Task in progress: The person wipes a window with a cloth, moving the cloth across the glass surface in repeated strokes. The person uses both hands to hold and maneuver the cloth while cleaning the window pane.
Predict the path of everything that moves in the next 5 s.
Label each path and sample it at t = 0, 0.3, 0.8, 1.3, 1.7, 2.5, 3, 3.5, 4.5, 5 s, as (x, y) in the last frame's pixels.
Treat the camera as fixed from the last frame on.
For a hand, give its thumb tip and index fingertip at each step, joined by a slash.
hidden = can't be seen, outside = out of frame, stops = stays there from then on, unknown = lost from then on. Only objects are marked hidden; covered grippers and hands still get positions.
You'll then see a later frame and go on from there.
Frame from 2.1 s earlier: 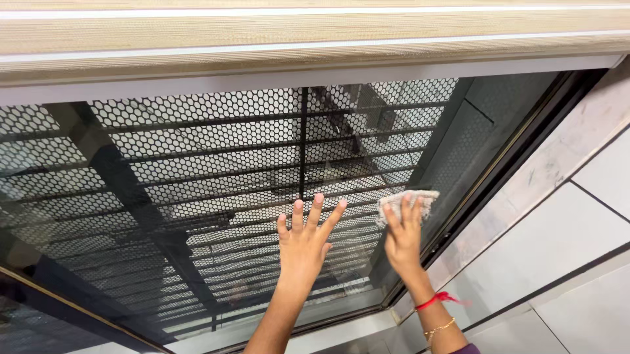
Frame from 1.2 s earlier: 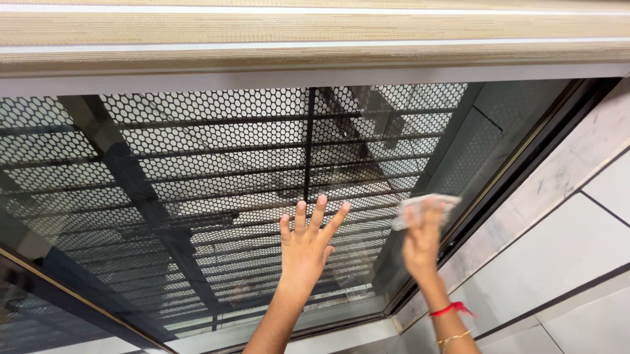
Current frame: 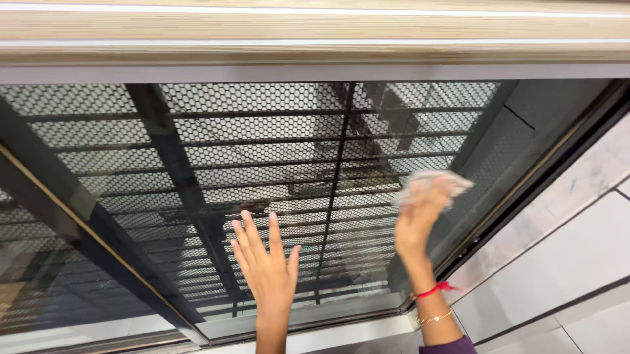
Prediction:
small off-white cleaning cloth: (433, 189) (445, 175) (389, 191) (318, 201) (351, 203) (373, 192) (342, 194) (322, 194) (207, 236) (180, 225)
left hand: (299, 244)/(272, 214) (287, 249)/(256, 216) (230, 267)/(199, 239) (238, 273)/(200, 242) (241, 278)/(202, 245) (246, 279)/(205, 249) (227, 279)/(196, 251) (213, 292)/(184, 273) (238, 236)/(212, 221) (215, 227)/(185, 212)
right hand: (409, 201)/(440, 184) (419, 187)/(442, 167) (362, 202)/(389, 187) (301, 223)/(294, 200) (326, 217)/(343, 196) (347, 206)/(362, 183) (320, 210)/(334, 186) (295, 207)/(305, 185) (325, 254)/(334, 226) (321, 259)/(324, 231)

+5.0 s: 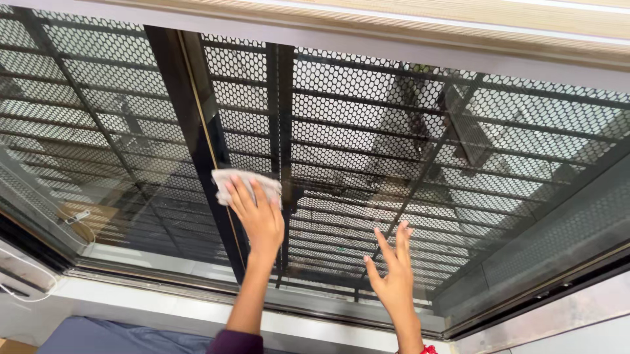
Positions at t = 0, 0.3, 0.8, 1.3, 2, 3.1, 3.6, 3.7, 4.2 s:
small off-white cleaning cloth: (247, 189) (269, 205) (271, 209) (275, 208) (320, 275) (344, 297) (342, 298) (341, 294) (341, 288)
left hand: (276, 199)/(254, 178) (292, 214)/(277, 193) (291, 219)/(276, 198) (290, 221)/(286, 199) (297, 264)/(305, 250) (334, 310)/(329, 277) (333, 302)/(322, 270) (333, 303)/(320, 266) (331, 297)/(331, 284)
right hand: (366, 257)/(376, 231) (363, 260)/(374, 233) (363, 261)/(369, 236) (360, 261)/(363, 241) (348, 309)/(345, 273) (360, 287)/(358, 280) (357, 290)/(364, 282) (353, 291)/(364, 279) (354, 291)/(357, 282)

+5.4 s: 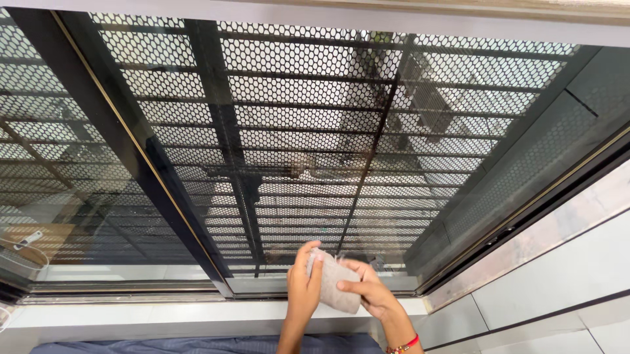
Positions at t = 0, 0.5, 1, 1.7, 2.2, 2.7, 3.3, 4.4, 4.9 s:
small off-white cleaning cloth: (334, 281) (336, 268) (346, 251) (337, 245) (359, 265) (364, 289) (356, 265) stops
left hand: (318, 256)/(315, 241) (317, 246)/(309, 229) (339, 254)/(341, 240) (330, 235)/(336, 224) (356, 259)/(354, 246) (364, 285)/(359, 275) (348, 254)/(349, 242) (355, 258)/(350, 239) (353, 263)/(348, 260)
right hand: (337, 284)/(332, 266) (346, 265)/(343, 255) (369, 253)/(364, 234) (375, 274)/(367, 279) (384, 273)/(384, 268) (361, 258)/(360, 259) (357, 273)/(352, 273) (376, 268)/(377, 265) (362, 264)/(360, 262)

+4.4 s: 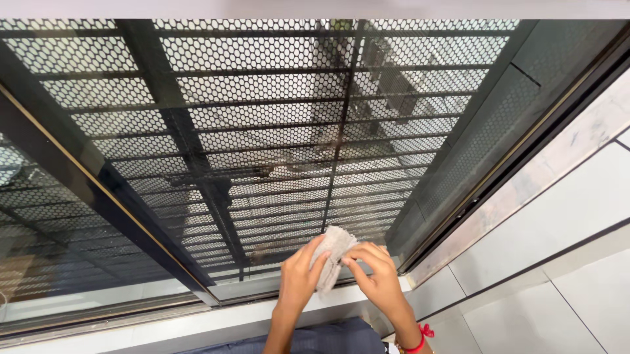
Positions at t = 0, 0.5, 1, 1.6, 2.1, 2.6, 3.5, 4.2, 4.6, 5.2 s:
small off-white cleaning cloth: (332, 258) (331, 261) (329, 258) (328, 260) (331, 262) (330, 262) (340, 268) (344, 263) (346, 262) (371, 231)
left hand: (327, 254)/(321, 236) (326, 259)/(321, 257) (327, 256)/(325, 248) (323, 255)/(322, 251) (320, 253)/(321, 252) (321, 256)/(324, 252) (341, 268)/(341, 263) (330, 258)/(330, 257) (331, 256)/(327, 240) (324, 255)/(316, 243)
right hand: (348, 262)/(349, 258) (336, 259)/(334, 257) (332, 257)/(329, 253) (331, 260)/(329, 254) (330, 262)/(328, 256) (342, 252)/(335, 251) (345, 266)/(350, 263) (353, 259)/(357, 236) (353, 279)/(359, 237) (377, 235)/(382, 224)

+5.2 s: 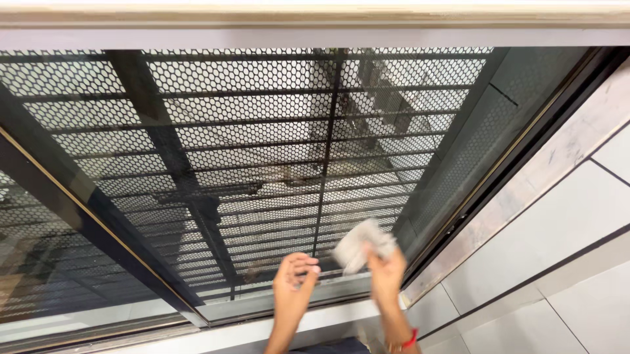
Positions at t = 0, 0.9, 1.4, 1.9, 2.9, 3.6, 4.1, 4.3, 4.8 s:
small off-white cleaning cloth: (363, 245) (370, 189) (401, 188) (436, 175) (461, 158) (430, 184) (471, 172) (493, 150) (455, 171)
left hand: (316, 268)/(308, 256) (301, 226)/(307, 194) (297, 224)/(312, 191) (303, 227)/(307, 187) stops
right hand: (369, 248)/(375, 238) (362, 200)/(368, 187) (404, 206)/(393, 187) (442, 183)/(443, 167) (462, 169)/(463, 155) (430, 199)/(418, 187) (465, 187)/(471, 168) (483, 165)/(494, 150) (456, 179)/(459, 168)

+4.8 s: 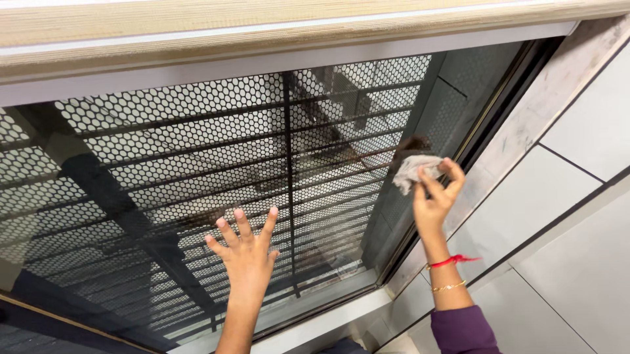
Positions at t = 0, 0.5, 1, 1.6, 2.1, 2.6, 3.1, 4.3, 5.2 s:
small off-white cleaning cloth: (417, 172) (416, 177) (436, 160) (350, 188) (338, 193) (314, 209) (282, 214) (213, 244) (192, 220)
left hand: (278, 247)/(275, 211) (277, 248)/(275, 211) (275, 249)/(276, 213) (273, 248)/(276, 214) (273, 250)/(276, 214) (272, 268)/(246, 229) (216, 308)/(177, 287) (221, 327)/(167, 302) (230, 236)/(208, 217)
right hand: (419, 180)/(421, 170) (418, 184)/(415, 172) (435, 170)/(447, 149) (353, 198)/(346, 192) (345, 210)/(331, 195) (322, 217)/(302, 211) (278, 220)/(263, 221) (223, 252)/(197, 246) (258, 244)/(255, 220)

